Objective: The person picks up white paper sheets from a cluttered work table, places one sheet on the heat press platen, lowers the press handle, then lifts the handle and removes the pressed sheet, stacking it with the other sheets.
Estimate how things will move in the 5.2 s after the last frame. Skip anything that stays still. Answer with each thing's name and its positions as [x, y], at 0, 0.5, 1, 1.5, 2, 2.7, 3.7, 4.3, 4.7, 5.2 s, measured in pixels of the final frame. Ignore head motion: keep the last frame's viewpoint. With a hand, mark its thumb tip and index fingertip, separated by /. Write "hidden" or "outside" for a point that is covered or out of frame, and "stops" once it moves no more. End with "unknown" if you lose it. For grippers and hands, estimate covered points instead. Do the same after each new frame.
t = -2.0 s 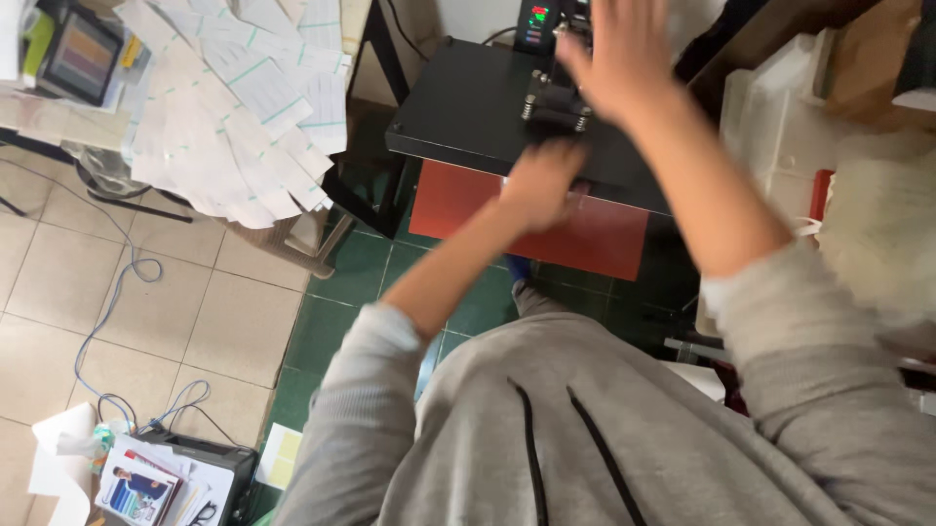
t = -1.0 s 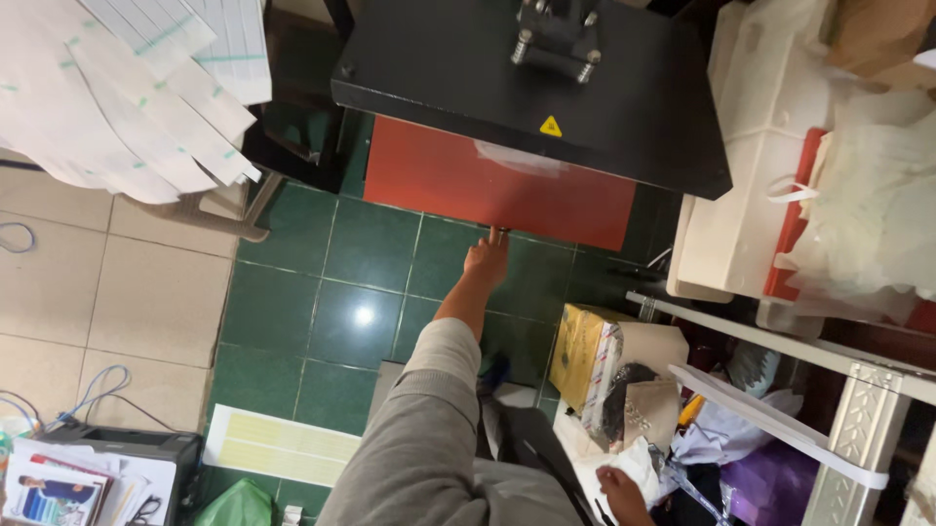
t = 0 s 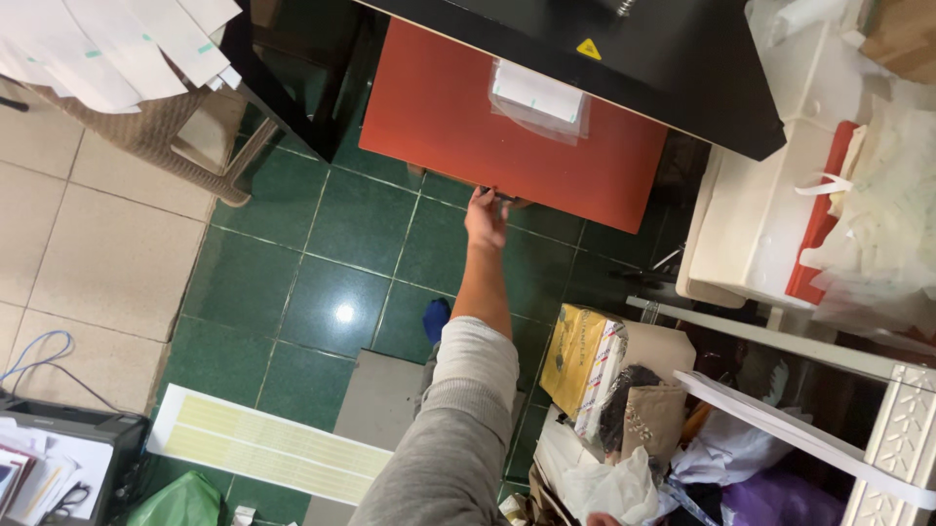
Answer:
red heat press platen: [518, 108] [511, 162] [497, 196] [498, 213] stops
large white paper sheet: hidden hidden hidden hidden hidden hidden outside outside [100, 78] [134, 240]
left hand: [492, 180]/[487, 165] [466, 249]/[461, 232] [466, 278]/[456, 266] [462, 329]/[457, 307] [229, 254]/[229, 232] [40, 147]/[45, 132] outside outside outside [50, 344]/[55, 244]
right hand: [572, 479]/[572, 471] [547, 321]/[549, 306] [567, 305]/[565, 291] [561, 289]/[555, 274] [363, 195]/[362, 197] outside outside outside [153, 175]/[171, 154] [178, 306]/[180, 279]

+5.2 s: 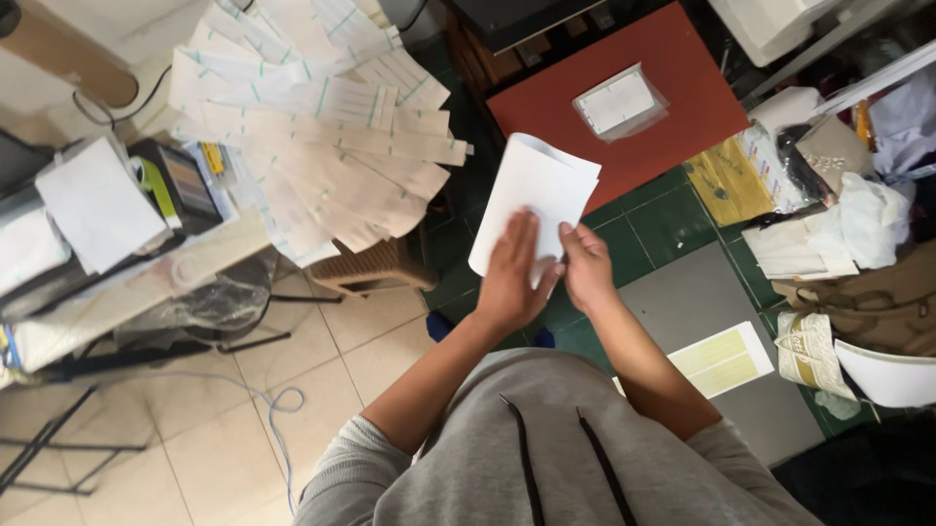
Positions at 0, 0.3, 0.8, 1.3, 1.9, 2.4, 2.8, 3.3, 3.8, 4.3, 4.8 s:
large white paper sheet: [534, 205] [553, 256] [568, 258] [576, 243] [622, 209] [689, 176] [647, 192] [902, 156] [655, 143] [678, 166] [833, 125]
left hand: [549, 267]/[524, 215] [508, 252]/[513, 238] [531, 257]/[536, 251] [538, 238]/[539, 239] [601, 183]/[612, 180] [649, 170]/[641, 166] [605, 207]/[596, 221] [783, 150]/[786, 144] [644, 183]/[635, 176] [650, 175]/[643, 180] [776, 127]/[770, 132]
right hand: [567, 226]/[549, 223] [591, 236]/[573, 245] [611, 235]/[607, 258] [620, 221]/[615, 244] [664, 178]/[657, 173] [723, 136]/[724, 125] [707, 148]/[698, 149] [712, 201]/[705, 201] [771, 131]/[767, 127] [733, 153]/[714, 163] [705, 188]/[699, 193]

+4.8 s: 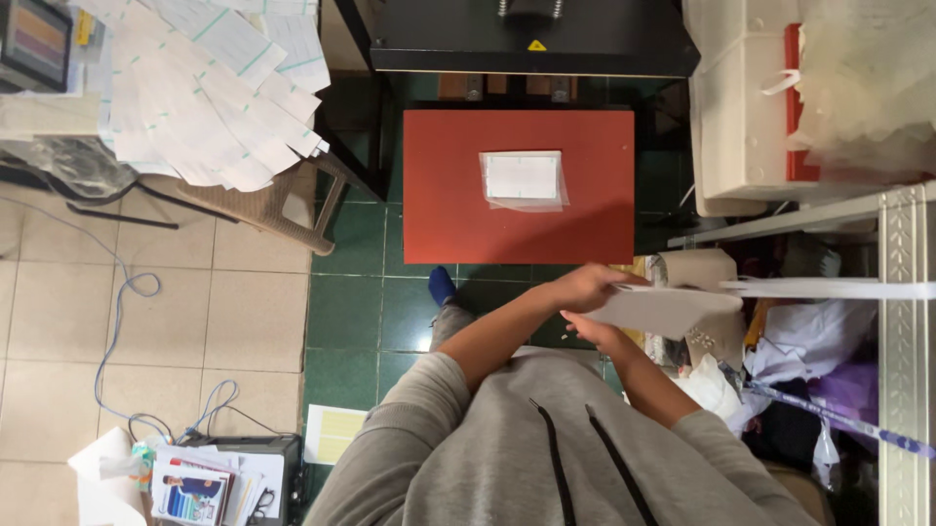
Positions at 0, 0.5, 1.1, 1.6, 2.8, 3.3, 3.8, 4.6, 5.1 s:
large white paper sheet: [661, 308] [589, 268] [602, 258] [596, 242] [529, 200] [514, 210] [525, 237] [567, 294] [636, 317]
small white paper with green tape: [522, 175] [522, 175] [522, 175] [521, 186] [340, 137] [224, 68] [170, 48] [202, 97] [202, 97]
left hand: [614, 281]/[613, 283] [522, 256]/[546, 249] [495, 200]/[492, 200] [482, 193]/[479, 203] [310, 149]/[308, 149] [184, 78]/[184, 85] [123, 39]/[121, 39] [461, 240]/[463, 243] [497, 204]/[484, 216]
right hand: [555, 301]/[557, 303] [647, 243]/[634, 240] [636, 276]/[642, 269] [633, 253]/[635, 249] [562, 190]/[562, 186] [545, 208]/[550, 205] [552, 239]/[560, 234] [593, 318]/[602, 315] [670, 341]/[680, 338]

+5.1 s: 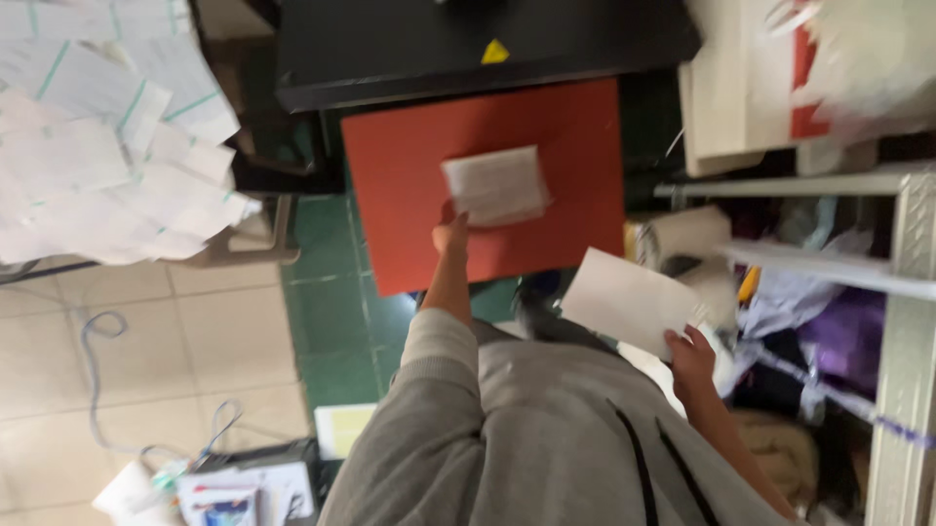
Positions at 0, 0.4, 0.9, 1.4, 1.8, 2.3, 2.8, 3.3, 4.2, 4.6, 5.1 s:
large white paper sheet: [629, 302] [636, 245] [673, 220] [706, 265] [690, 241] [455, 219] [336, 288] [141, 118] [103, 121] stops
translucent sheet: [496, 186] [506, 181] [665, 187] outside outside hidden hidden hidden hidden hidden hidden
left hand: [467, 205]/[455, 216] [469, 202]/[463, 205] [634, 166]/[635, 161] outside [603, 203]/[598, 197] [386, 272]/[379, 259] [306, 350]/[299, 343] [203, 388]/[201, 382] [35, 461]/[37, 457] outside outside
right hand: [666, 328]/[675, 319] [679, 263]/[678, 255] [693, 248]/[694, 243] [718, 304]/[723, 299] [708, 272]/[709, 264] [503, 191]/[497, 182] [387, 249]/[378, 238] [209, 109]/[238, 72] outside outside outside

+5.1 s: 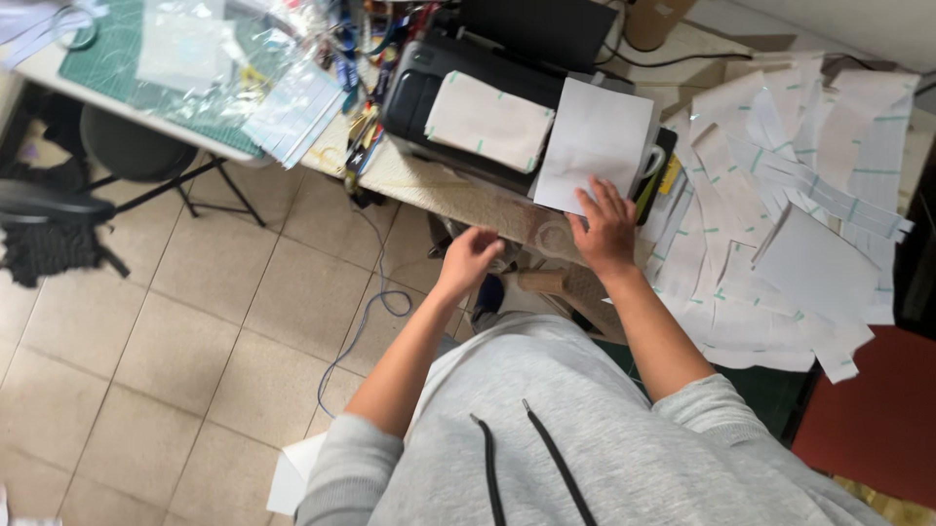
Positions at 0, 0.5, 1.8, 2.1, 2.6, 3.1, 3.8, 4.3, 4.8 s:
small white paper sheet: [594, 146] [590, 163] [610, 110] [600, 128] stops
translucent sheet: hidden [620, 101] [483, 109] [563, 225] [701, 420] outside outside outside outside
left hand: [500, 246]/[494, 235] [545, 183]/[552, 201] [427, 158]/[429, 145] [505, 209]/[511, 202] [585, 422]/[617, 430] [665, 514]/outside outside outside/[895, 524] [856, 429]/[846, 422]
right hand: [571, 217]/[579, 192] [589, 229]/[591, 219] [541, 175]/[562, 155] [593, 274]/[612, 266] [663, 465]/[681, 415] outside outside outside [924, 468]/[917, 469]

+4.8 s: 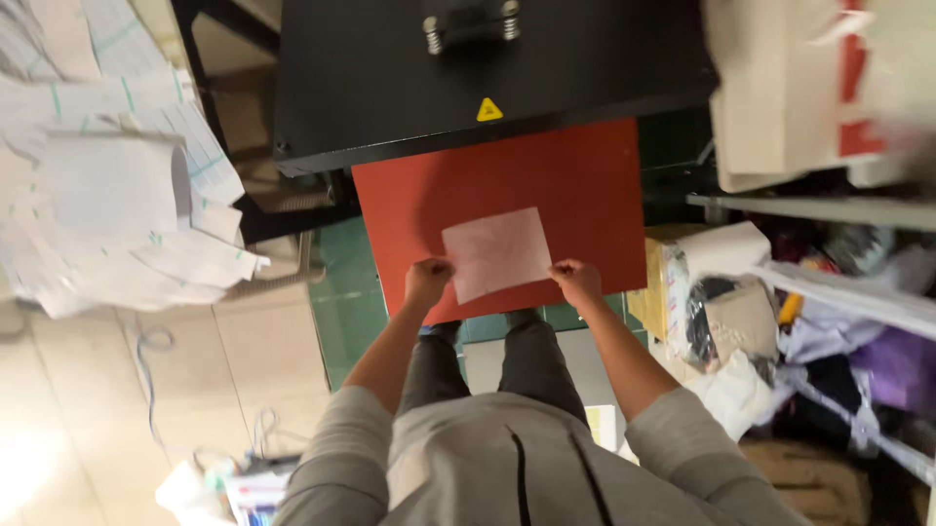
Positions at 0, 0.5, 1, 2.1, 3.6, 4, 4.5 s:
red heat press platen: [502, 216] [502, 216] [508, 236] [504, 215] [354, 197] [354, 197] hidden
translucent sheet: [497, 253] [490, 220] [487, 216] [487, 216] hidden hidden hidden
left hand: [452, 266]/[451, 262] [449, 240]/[448, 243] [410, 319]/[385, 322] [406, 308]/[384, 312] [219, 501]/[208, 494] [143, 514]/[136, 506] outside
right hand: [543, 266]/[546, 267] [548, 249]/[558, 250] [591, 291]/[591, 296] [578, 278]/[579, 280] [222, 462]/[213, 449] [144, 448]/[141, 439] outside

